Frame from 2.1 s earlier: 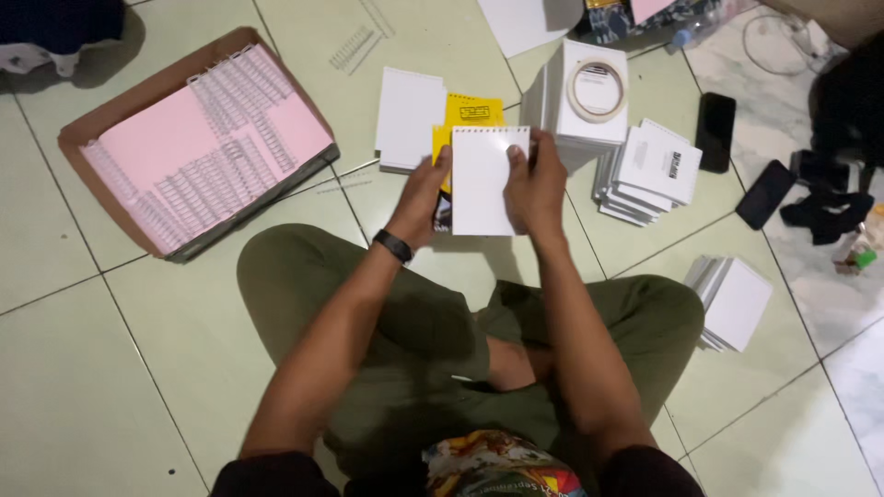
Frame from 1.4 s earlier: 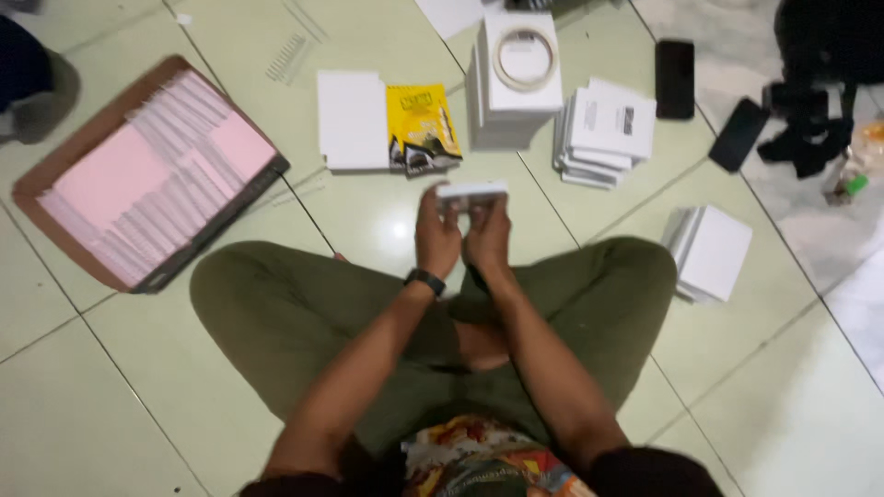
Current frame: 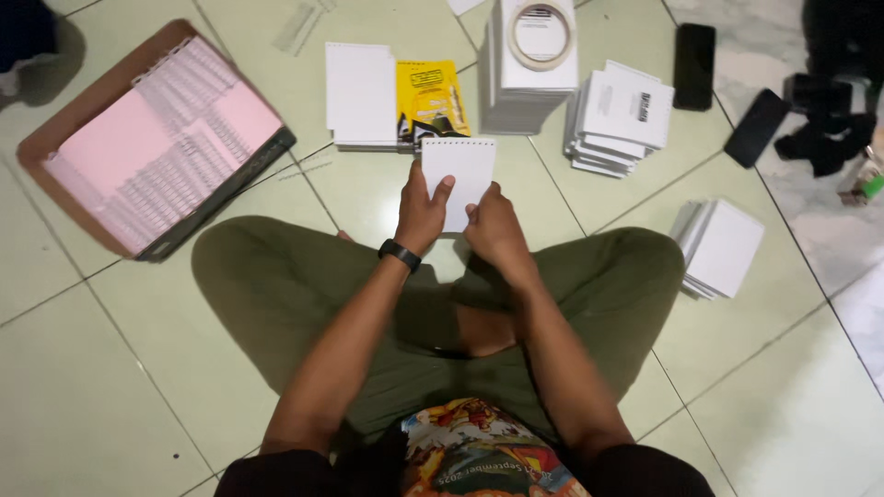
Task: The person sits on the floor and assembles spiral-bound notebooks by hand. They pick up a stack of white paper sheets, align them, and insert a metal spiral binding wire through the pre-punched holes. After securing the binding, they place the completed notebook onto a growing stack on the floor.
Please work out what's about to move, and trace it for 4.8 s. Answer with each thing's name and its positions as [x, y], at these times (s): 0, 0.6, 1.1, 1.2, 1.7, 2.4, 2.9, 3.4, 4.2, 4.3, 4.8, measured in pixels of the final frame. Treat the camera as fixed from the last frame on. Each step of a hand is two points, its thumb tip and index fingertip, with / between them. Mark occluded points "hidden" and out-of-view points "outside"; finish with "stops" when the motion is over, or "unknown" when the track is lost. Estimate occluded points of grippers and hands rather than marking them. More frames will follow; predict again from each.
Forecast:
white punched notebook with blank cover: [459, 179] [250, 119] [381, 174] [431, 208] [508, 306] [538, 340] [516, 333] [522, 335] [524, 330] [523, 331] [515, 335]
white spiral binding wire: [304, 166] [390, 184] [474, 202] [529, 214] [531, 258] [554, 285] [544, 285] [555, 294] [559, 287] [561, 288] [552, 288]
left hand: [450, 176]/[432, 159] [242, 119]/[200, 111] [373, 163]/[341, 138] [420, 199]/[392, 171] [511, 290]/[499, 270] [519, 330]/[506, 314] [502, 333]/[490, 323] [508, 333]/[496, 326] [513, 329]/[496, 317] [518, 329]/[501, 319] [512, 330]/[494, 322]
right hand: [470, 206]/[485, 196] [296, 174]/[296, 157] [477, 202]/[475, 187] [512, 213]/[523, 191] [523, 261]/[522, 240] [539, 302]/[536, 288] [520, 295]/[526, 286] [535, 298]/[550, 300] [544, 286]/[546, 290] stops

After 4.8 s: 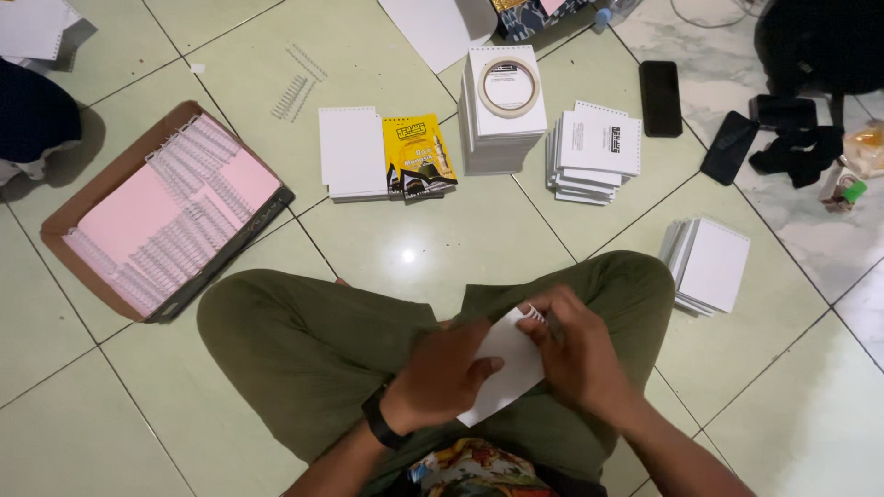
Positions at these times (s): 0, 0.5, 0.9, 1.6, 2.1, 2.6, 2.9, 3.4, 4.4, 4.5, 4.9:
white punched notebook with blank cover: [503, 364] [496, 366] [494, 363] [491, 362] [485, 356] [489, 360] [490, 361] [495, 368] [502, 374] stops
left hand: [499, 360]/[482, 353] [492, 358]/[468, 357] [488, 355]/[470, 347] [485, 352]/[462, 352] [474, 345]/[449, 345] [478, 350]/[453, 347] [475, 352]/[457, 348] [484, 359]/[456, 360] [493, 365]/[471, 363] [494, 371]/[484, 360] [500, 369]/[476, 369]
right hand: [527, 319]/[526, 313] [520, 326]/[528, 332] [520, 332]/[536, 333] [531, 336]/[540, 338] [526, 337]/[532, 328] [531, 337]/[548, 341] [543, 352]/[548, 342] [539, 357]/[564, 356] [530, 350]/[547, 349] [532, 346]/[535, 339] [524, 348]/[538, 344]

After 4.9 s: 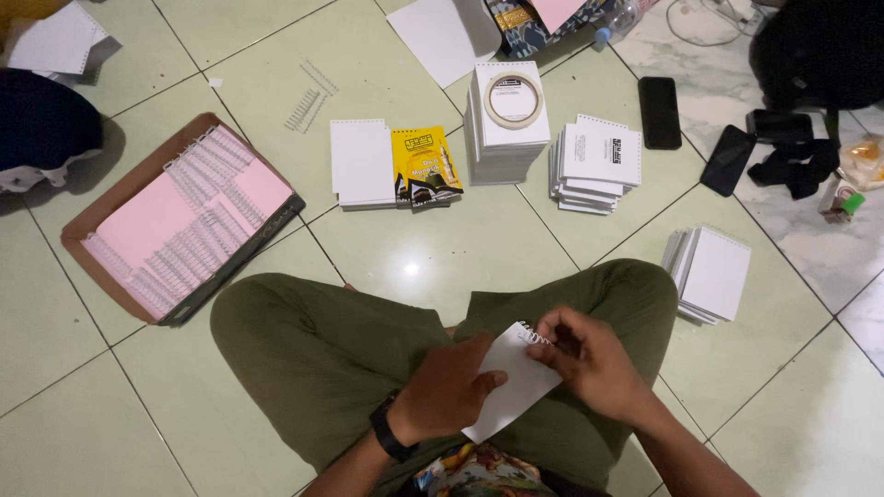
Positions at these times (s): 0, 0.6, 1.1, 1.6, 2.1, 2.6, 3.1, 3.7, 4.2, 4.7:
white punched notebook with blank cover: [511, 381] [517, 384] [515, 383] [509, 378] [510, 377] [505, 373] [508, 372] [506, 352] [513, 336] [477, 313]
white spiral binding wire: [533, 333] [532, 333] [540, 339] [544, 342] [536, 334] [535, 333] [538, 333] [533, 318] [534, 329] [549, 358]
left hand: [506, 370]/[483, 370] [505, 381]/[494, 371] [503, 381]/[485, 378] [495, 374]/[481, 368] [498, 373]/[478, 367] [490, 370]/[475, 355] [497, 372]/[478, 362] [488, 347]/[465, 347] [467, 337]/[487, 339] [475, 333]/[490, 336]
right hand: [530, 350]/[544, 346] [532, 342]/[516, 334] [527, 362]/[537, 353] [537, 377]/[547, 368] [533, 353]/[528, 345] [512, 339]/[526, 337] [521, 334]/[529, 334] [536, 341]/[539, 330] [543, 344]/[549, 309] [570, 314]/[566, 322]

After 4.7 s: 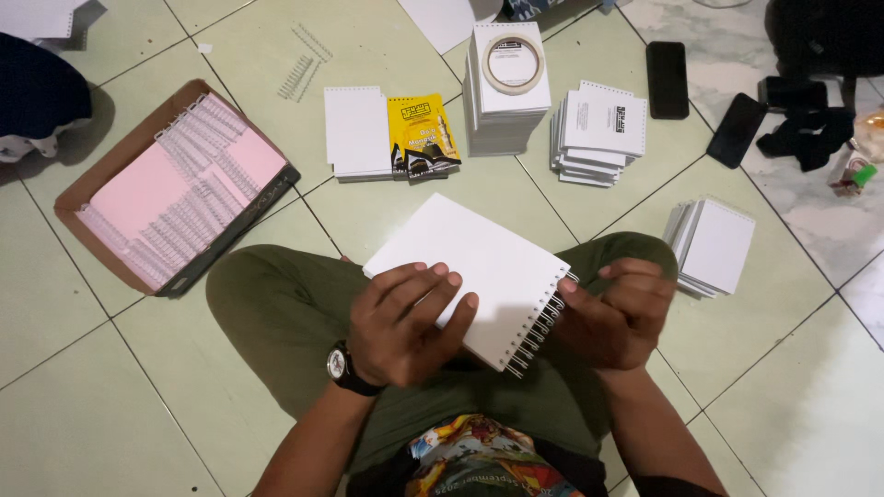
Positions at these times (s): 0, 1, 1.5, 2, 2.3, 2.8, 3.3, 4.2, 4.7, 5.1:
white punched notebook with blank cover: [470, 279] [482, 179] [474, 182] [649, 219] [720, 246] stops
white spiral binding wire: [543, 324] [484, 163] [475, 158] [663, 176] [730, 210] stops
punched paper stack with printed title page: [606, 121] [606, 121] [606, 121] [606, 121] [606, 121] [606, 121] [610, 124] [480, 181] [470, 184] [471, 187]
left hand: [467, 298]/[482, 301] [467, 182]/[451, 159] [463, 192]/[444, 165] [489, 218]/[489, 218] [496, 226]/[491, 229] [489, 224]/[489, 229] [495, 218]/[491, 224] [461, 188]/[459, 171] [454, 186]/[436, 163] [457, 192]/[452, 175]
right hand: [566, 281]/[561, 290] [490, 194]/[492, 184] [488, 200]/[494, 187] [671, 260]/[696, 239] [736, 270]/[757, 256] [670, 179]/[674, 177] [626, 139]/[632, 143] [486, 196]/[512, 150] [485, 200]/[492, 177] [481, 196]/[486, 180]

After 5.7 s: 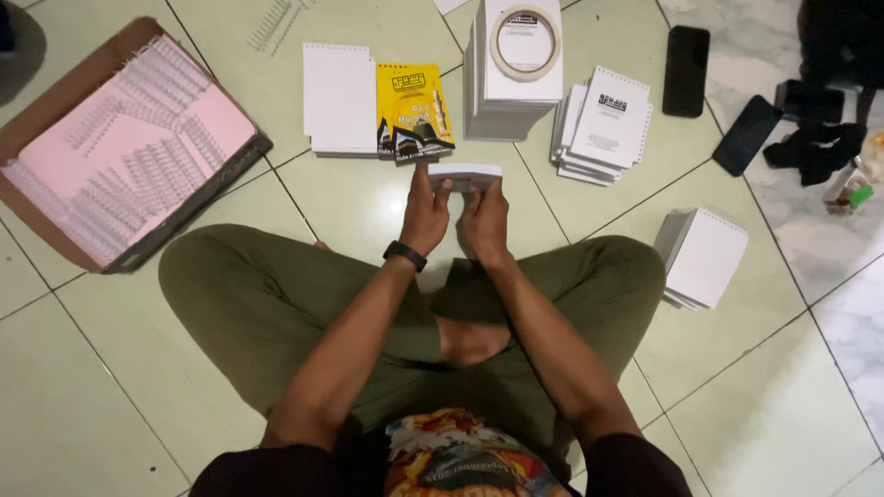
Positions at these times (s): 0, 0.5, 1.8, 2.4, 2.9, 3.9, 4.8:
punched paper stack with printed title page: [464, 177] [458, 189] [321, 150] [305, 151] [304, 144] [404, 164] [421, 164]
yellow printed cover sheet: [413, 106] [413, 106] [371, 128] [300, 131] [309, 133] hidden hidden
blank white punched cover sheet: [340, 94] [340, 94] [340, 94] [340, 94] [337, 55] [408, 161] [424, 166]
left hand: [446, 180]/[433, 156] [452, 193]/[430, 168] [329, 141]/[313, 129] [274, 132]/[250, 126] [279, 124]/[262, 122] [392, 158]/[369, 129] [401, 168]/[392, 137]
right hand: [480, 190]/[482, 180] [470, 205]/[480, 199] [395, 160]/[404, 142] [355, 88]/[387, 38] [351, 38]/[361, 44] [422, 174]/[434, 143] [427, 184]/[437, 171]

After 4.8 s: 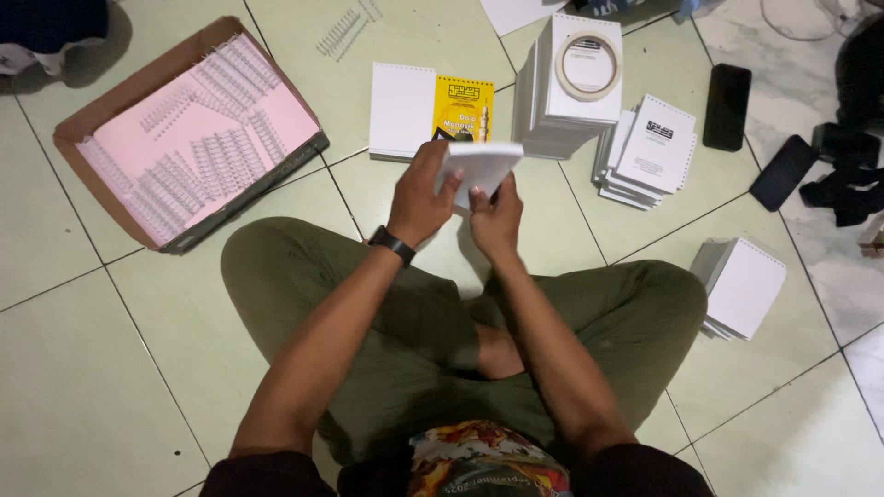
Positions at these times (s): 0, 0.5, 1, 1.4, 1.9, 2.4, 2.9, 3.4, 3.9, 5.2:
punched paper stack with printed title page: [478, 170] [287, 66] [287, 44] [276, 59] [341, 118] [395, 143] [481, 226] [482, 244] [486, 254] [477, 260]
blank white punched cover sheet: [478, 173] [290, 47] [286, 19] [276, 40] [347, 118] [405, 146] [493, 228] [494, 246] [498, 256] [486, 262]
white spiral binding wire: [337, 33] [337, 33] [339, 30] [407, 104] [494, 199] [507, 180] [581, 180] [517, 199] [523, 210] [521, 212]
left hand: [460, 171]/[454, 141] [268, 68]/[230, 50] [263, 51]/[246, 43] [250, 68]/[235, 67] [317, 116]/[306, 148] [383, 126]/[349, 111] [476, 208]/[472, 198] [491, 225]/[485, 221] [500, 236]/[499, 228] [493, 241]/[501, 230]
right hand: [478, 190]/[489, 178] [373, 40]/[378, 25] [367, 32]/[357, 23] [423, 90]/[435, 64] [467, 267]/[503, 212] [521, 204]/[513, 188] [583, 187]/[582, 168] [509, 206]/[514, 189] [511, 223]/[519, 208] [511, 209]/[513, 206]

